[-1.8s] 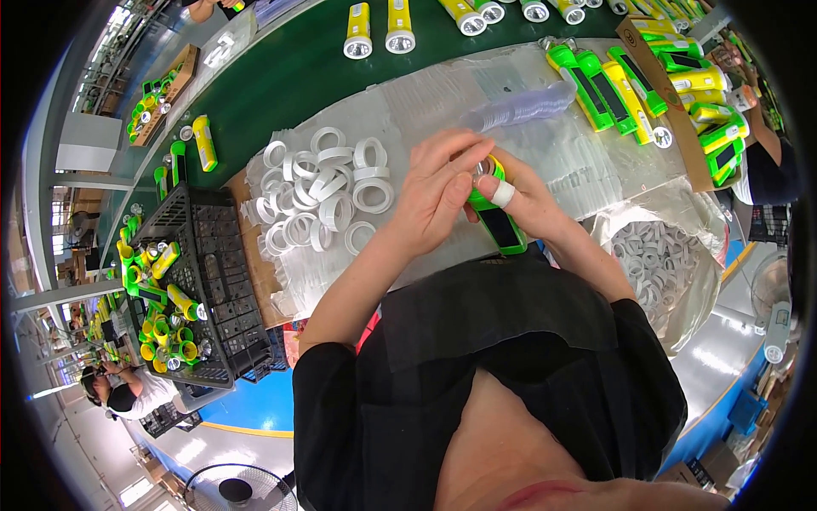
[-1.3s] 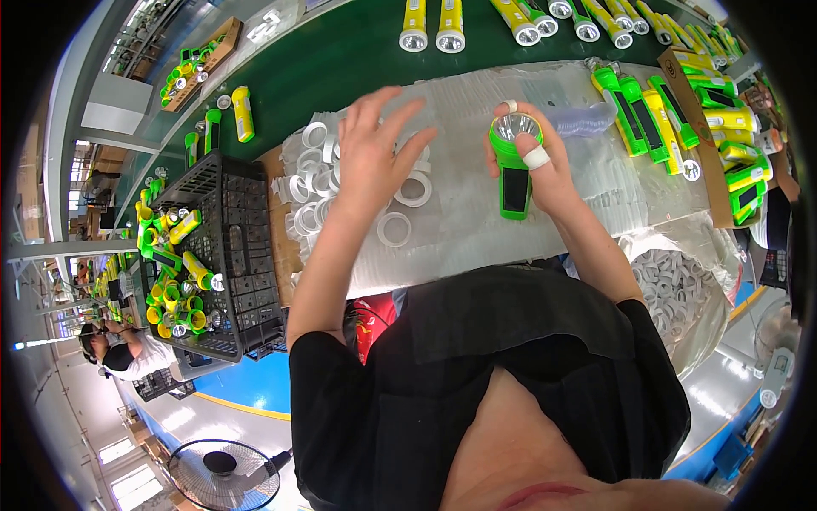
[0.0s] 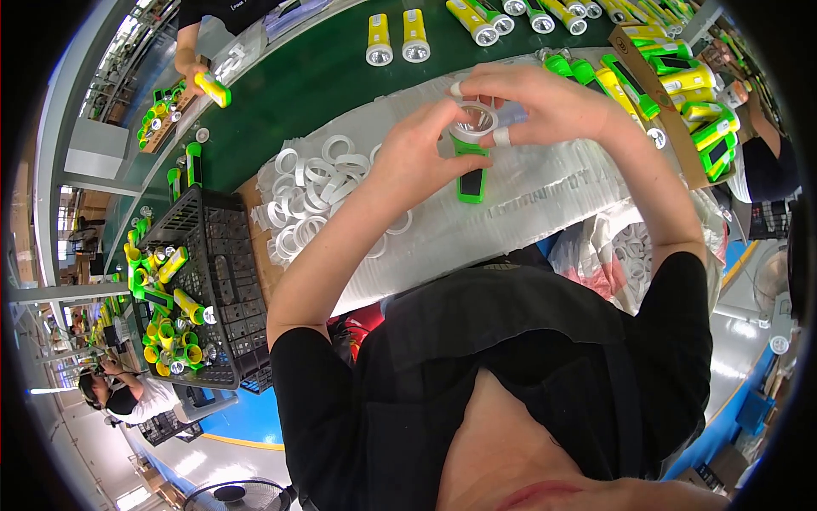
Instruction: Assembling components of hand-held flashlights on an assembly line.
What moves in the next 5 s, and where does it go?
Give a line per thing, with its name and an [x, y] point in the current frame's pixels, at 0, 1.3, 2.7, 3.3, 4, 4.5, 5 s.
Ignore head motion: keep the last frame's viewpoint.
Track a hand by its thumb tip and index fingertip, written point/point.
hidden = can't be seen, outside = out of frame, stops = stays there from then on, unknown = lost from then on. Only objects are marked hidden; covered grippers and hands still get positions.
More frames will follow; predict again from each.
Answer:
green and yellow flashlight: [472, 166] [480, 182] [477, 185] [478, 191] [472, 227] [363, 19] [365, 41]
green and yellow flashlight: [558, 68] [558, 68] [558, 68] [558, 68] [558, 68] [575, 89] [595, 76]
white plastic ring: [474, 121] [486, 127] [477, 133] [478, 134] [454, 192] [337, 20] [371, 54]
clear plastic lens: [474, 121] [485, 122] [476, 126] [468, 150] [452, 192] [402, 109] [367, 59]
left hand: [483, 161]/[473, 123] [498, 148]/[484, 119] [492, 153]/[474, 125] [496, 152]/[476, 127] [488, 202]/[475, 165] [339, 33]/[320, 31] [490, 45]/[485, 55]
right hand: [493, 134]/[477, 102] [482, 154]/[493, 112] [482, 125]/[499, 97] [476, 138]/[496, 101] [464, 269]/[450, 250] [554, 74]/[568, 61] [571, 68]/[593, 43]

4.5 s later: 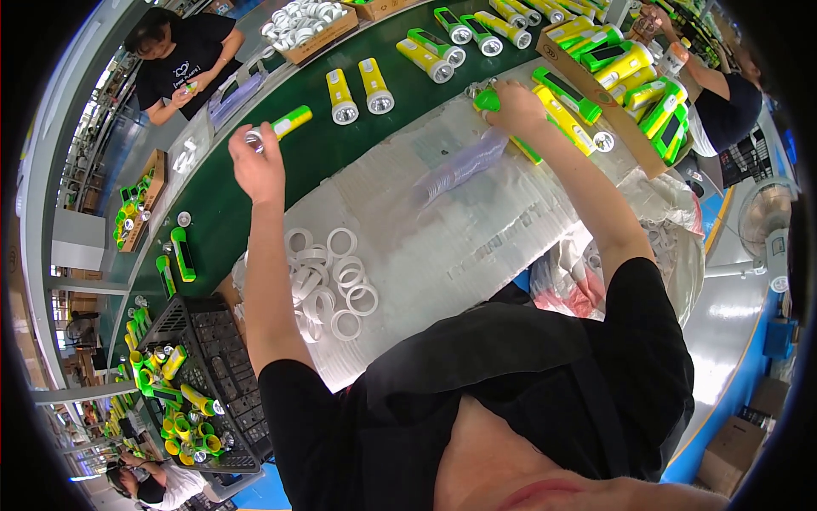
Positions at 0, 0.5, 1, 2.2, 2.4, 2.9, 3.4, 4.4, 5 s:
green and yellow flashlight: [281, 126] [285, 159] stops
green and yellow flashlight: [508, 121] [523, 105] [456, 236] [434, 297] [421, 305] [379, 295] [383, 285] [377, 261] [395, 266]
white plastic ring: [255, 139] [293, 171] stops
clear plastic lens: [333, 215] [296, 163] [296, 163] [296, 163] hidden hidden hidden hidden hidden
clear plastic lens: hidden hidden hidden [429, 246] [423, 245] [395, 241] [394, 240] [392, 238] [390, 230]
left hand: [273, 126]/[255, 126] [412, 106]/[413, 112] [405, 180]/[422, 178] [421, 259]/[436, 224] [411, 260]/[428, 227] [380, 249]/[393, 202] [376, 245]/[390, 208] [394, 249]/[377, 220] [383, 246]/[380, 242]
right hand: [487, 109]/[498, 90] [499, 101]/[517, 65] [439, 239]/[452, 185] [429, 254]/[415, 246] [420, 257]/[405, 253] [393, 254]/[372, 226] [385, 244]/[369, 228] [397, 272]/[387, 208] [395, 247]/[384, 215]

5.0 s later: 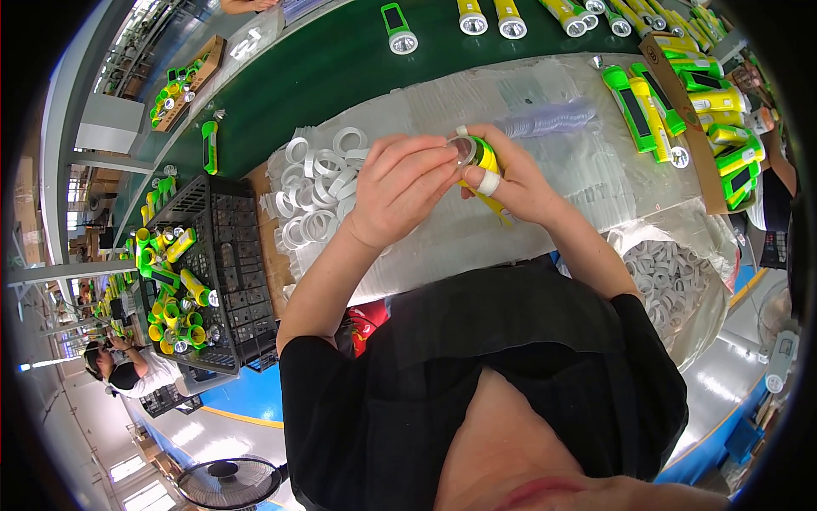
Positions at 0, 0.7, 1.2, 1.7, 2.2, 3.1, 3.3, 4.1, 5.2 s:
green and yellow flashlight: [484, 176] [483, 205] [480, 206] [476, 202] [476, 204] [474, 201] [471, 194] [474, 205] [474, 205]
clear plastic lens: [461, 152] hidden hidden [458, 170] [461, 174] [466, 181] [464, 178] [472, 195] [470, 195]
left hand: [447, 167]/[449, 159] [464, 177]/[484, 133] [459, 179]/[479, 135] [445, 185]/[461, 139] [461, 190]/[478, 146] [449, 187]/[468, 146] [441, 178]/[449, 126] [451, 187]/[472, 149] [478, 159]/[492, 122]
right hand: [460, 172]/[455, 137] [465, 171]/[444, 154] [465, 176]/[442, 155] [466, 177]/[441, 153] [461, 189]/[443, 162] [467, 193]/[442, 158] [470, 192]/[444, 159] [485, 217]/[446, 178] [478, 213]/[449, 173]

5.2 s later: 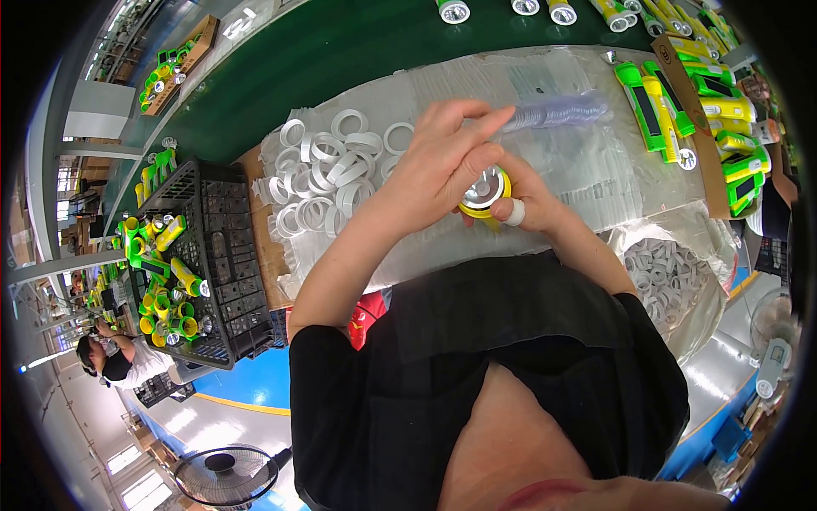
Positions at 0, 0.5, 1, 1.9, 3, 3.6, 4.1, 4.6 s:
green and yellow flashlight: [485, 198] [488, 196] [488, 194] [486, 149] [499, 158] [506, 159] [505, 165] [492, 144]
white plastic ring: hidden hidden hidden hidden [507, 125] [525, 126] [526, 128] [483, 107]
clear plastic lens: [481, 188] [484, 187] [482, 178] [485, 127] [502, 121] [522, 120] [525, 119] [482, 96]
left hand: [493, 151]/[509, 111] [448, 132]/[466, 92] [483, 192]/[493, 150] [433, 127]/[413, 94] [503, 171]/[498, 123] [531, 155]/[517, 120] [527, 155]/[523, 121] [497, 136]/[479, 99]
right hand: [491, 208]/[458, 162] [494, 209]/[459, 162] [478, 201]/[459, 155] [479, 142]/[472, 107] [517, 133]/[521, 87] [546, 135]/[533, 106] [516, 147]/[535, 103] [493, 156]/[496, 89]

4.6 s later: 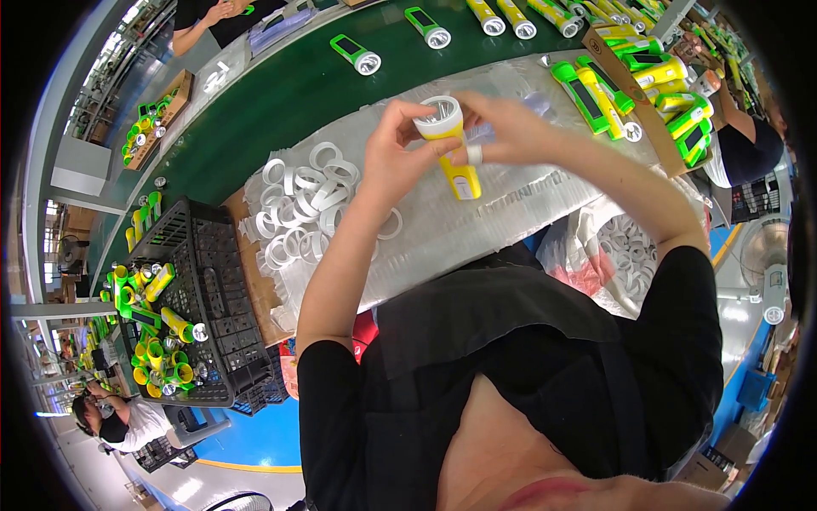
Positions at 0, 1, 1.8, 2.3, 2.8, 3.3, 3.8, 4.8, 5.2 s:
green and yellow flashlight: [452, 151] [488, 155] [444, 14] stops
green and yellow flashlight: [580, 97] [580, 97] [574, 82] [529, 134] [501, 210] [508, 195] [478, 214] [437, 161] [443, 164]
white plastic ring: [438, 116] [479, 96] [467, 43] [461, 18] stops
white plastic ring: hidden hidden hidden hidden hidden hidden hidden [388, 123] [411, 129]
clear plastic lens: [437, 111] [464, 109] hidden hidden hidden hidden hidden hidden hidden
clear plastic lens: hidden hidden hidden hidden hidden [455, 132] [458, 173] [423, 132] [434, 131]
left hand: [455, 143]/[435, 114] [466, 138]/[450, 100] [460, 46]/[445, 30] [479, 88]/[485, 88] [485, 162]/[500, 146] [463, 145]/[454, 114] [449, 188]/[466, 165] [393, 147]/[383, 130] [423, 164]/[418, 135]
right hand: [454, 157]/[448, 105] [491, 172]/[465, 188] [557, 89]/[567, 58] [492, 138]/[516, 93] [482, 164]/[463, 160] [500, 156]/[477, 150] [457, 187]/[437, 174] [413, 148]/[404, 127] [424, 141]/[406, 123]

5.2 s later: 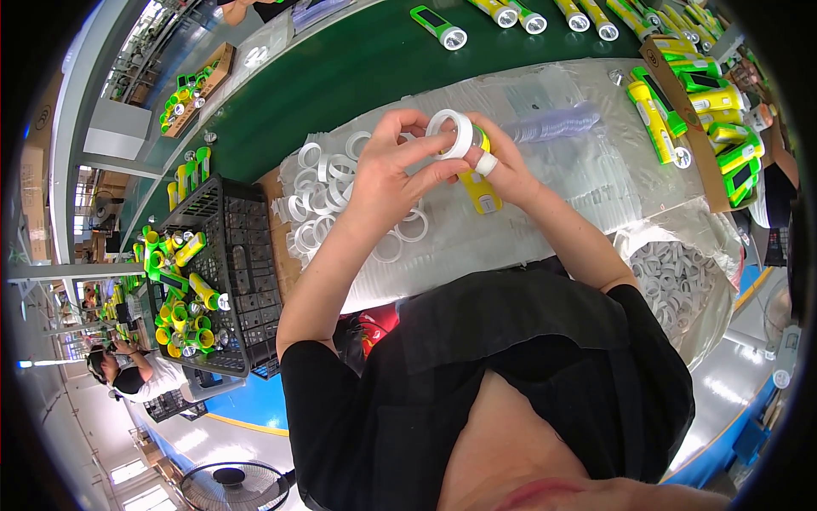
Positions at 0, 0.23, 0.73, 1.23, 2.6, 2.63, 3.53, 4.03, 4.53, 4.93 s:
green and yellow flashlight: [477, 175] [483, 176] [492, 181] [497, 186] [423, 19] [418, 18] [423, 40] stops
green and yellow flashlight: [651, 123] [651, 123] [651, 123] [651, 123] [649, 106] [649, 107] [510, 237] [537, 217] [518, 236] [486, 248]
white plastic ring: [448, 134] [455, 135] [494, 141] [503, 130] [373, 36] [376, 36] [421, 52] stops
clear plastic lens: [473, 138] [479, 139] [494, 141] hidden hidden hidden [425, 55] [425, 55] [425, 55] hidden
clear plastic lens: hidden hidden hidden hidden hidden hidden hidden [498, 137] [503, 187] hidden
left hand: [459, 170]/[456, 139] [465, 174]/[462, 142] [507, 173]/[494, 141] [516, 162]/[503, 132] [398, 24]/[388, 20] [402, 26]/[388, 19] [496, 173]/[505, 164] [509, 140]/[492, 110] [495, 197]/[513, 170] [471, 216]/[489, 181]
right hand: [462, 146]/[446, 123] [467, 144]/[453, 109] [520, 148]/[504, 126] [500, 139]/[525, 111] [624, 97]/[640, 76] [630, 101]/[644, 80] [488, 205]/[482, 168] [539, 166]/[518, 155] [504, 193]/[488, 180] [477, 218]/[461, 192]

